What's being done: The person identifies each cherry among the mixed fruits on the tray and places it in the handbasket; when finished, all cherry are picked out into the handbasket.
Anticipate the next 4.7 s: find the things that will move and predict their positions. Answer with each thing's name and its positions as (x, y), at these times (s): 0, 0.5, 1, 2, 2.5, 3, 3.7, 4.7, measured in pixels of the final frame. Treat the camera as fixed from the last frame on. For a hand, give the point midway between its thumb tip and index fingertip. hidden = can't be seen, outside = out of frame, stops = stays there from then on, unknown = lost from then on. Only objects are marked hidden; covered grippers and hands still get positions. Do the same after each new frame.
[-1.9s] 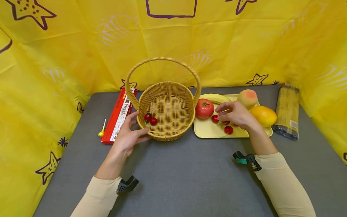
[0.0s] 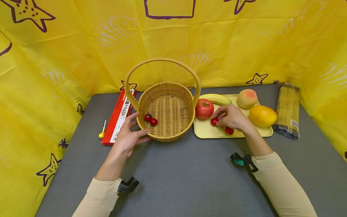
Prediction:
red cherry: (214, 122) (214, 122) (215, 121) (217, 117) (216, 114) (215, 111) (205, 103) (178, 103)
right hand: (215, 122) (214, 122) (214, 121) (217, 118) (215, 115) (215, 111) (204, 102) (177, 104)

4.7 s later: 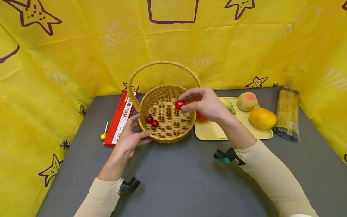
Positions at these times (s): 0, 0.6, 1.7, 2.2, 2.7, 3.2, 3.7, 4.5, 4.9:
red cherry: (180, 105) (165, 100) (155, 99) (153, 102) (153, 105) (153, 109) (152, 112) stops
right hand: (179, 105) (164, 99) (152, 96) (151, 100) (151, 104) (150, 107) stops

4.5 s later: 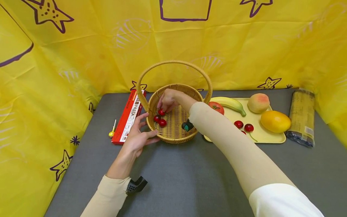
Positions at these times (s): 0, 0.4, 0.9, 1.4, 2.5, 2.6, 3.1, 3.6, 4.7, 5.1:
right hand: (158, 109) (158, 108) (159, 107) (160, 111) (185, 117) (189, 116) (212, 110) (225, 110) (237, 113) (238, 115)

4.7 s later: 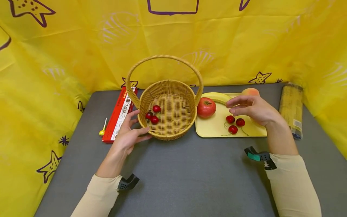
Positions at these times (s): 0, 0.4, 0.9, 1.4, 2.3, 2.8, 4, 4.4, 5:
red cherry: (230, 119) (230, 119) (230, 119) (230, 119) (230, 119) (229, 118) (226, 114) (226, 113) (221, 110)
right hand: (228, 109) (229, 110) (231, 112) (230, 114) (228, 120) (227, 119) (225, 115) (224, 113) (220, 111)

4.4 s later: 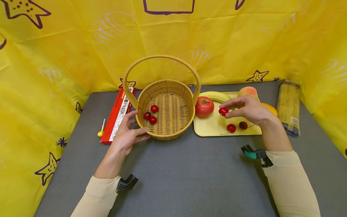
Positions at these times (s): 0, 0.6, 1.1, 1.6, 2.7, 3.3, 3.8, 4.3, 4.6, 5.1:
red cherry: (223, 112) (219, 109) (210, 108) (193, 109) (162, 103) (156, 100) (154, 97) (154, 100) (155, 102) (156, 106)
right hand: (222, 112) (218, 109) (208, 108) (191, 110) (159, 105) (153, 101) (151, 97) (151, 99) (152, 101) (153, 106)

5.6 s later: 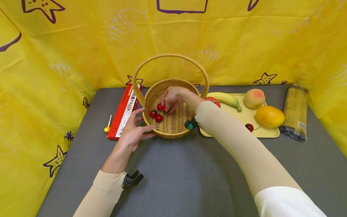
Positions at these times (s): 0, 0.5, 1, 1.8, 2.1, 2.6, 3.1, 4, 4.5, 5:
right hand: (161, 108) (163, 108) (163, 108) (163, 105) (162, 105) (168, 107) (180, 111) (214, 112) (226, 115) (233, 115)

